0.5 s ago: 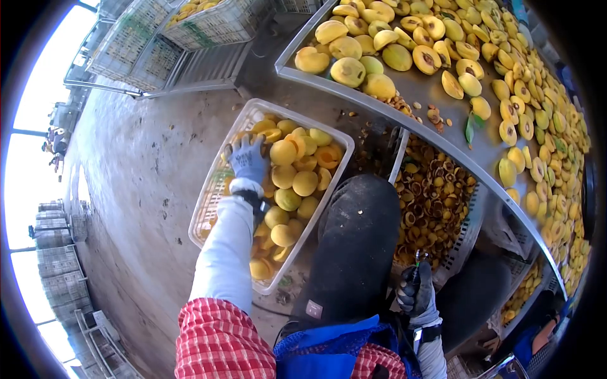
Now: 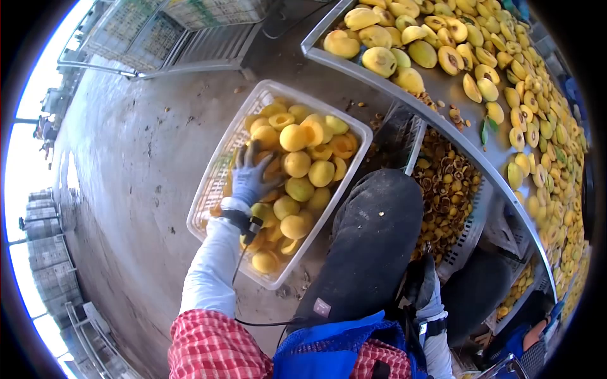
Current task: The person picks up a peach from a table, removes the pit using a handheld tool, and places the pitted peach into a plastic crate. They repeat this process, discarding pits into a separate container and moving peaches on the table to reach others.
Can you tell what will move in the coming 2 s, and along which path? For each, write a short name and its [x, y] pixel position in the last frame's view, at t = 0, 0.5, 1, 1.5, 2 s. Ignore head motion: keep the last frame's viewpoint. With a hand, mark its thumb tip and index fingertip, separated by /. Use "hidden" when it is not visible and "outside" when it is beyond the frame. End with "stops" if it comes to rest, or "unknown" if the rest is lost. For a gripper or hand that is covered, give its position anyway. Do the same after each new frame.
yellow peach half: [293, 137] [293, 137] [271, 137] hidden hidden
left hand: [275, 173]/[270, 150] [229, 192]/[226, 184] [282, 150]/[271, 124] [259, 219]/[237, 196] [210, 193]/[208, 200]
right hand: [428, 257]/[414, 270] [430, 270]/[415, 280] [439, 262]/[420, 273] [419, 260]/[406, 266] [431, 270]/[416, 280]

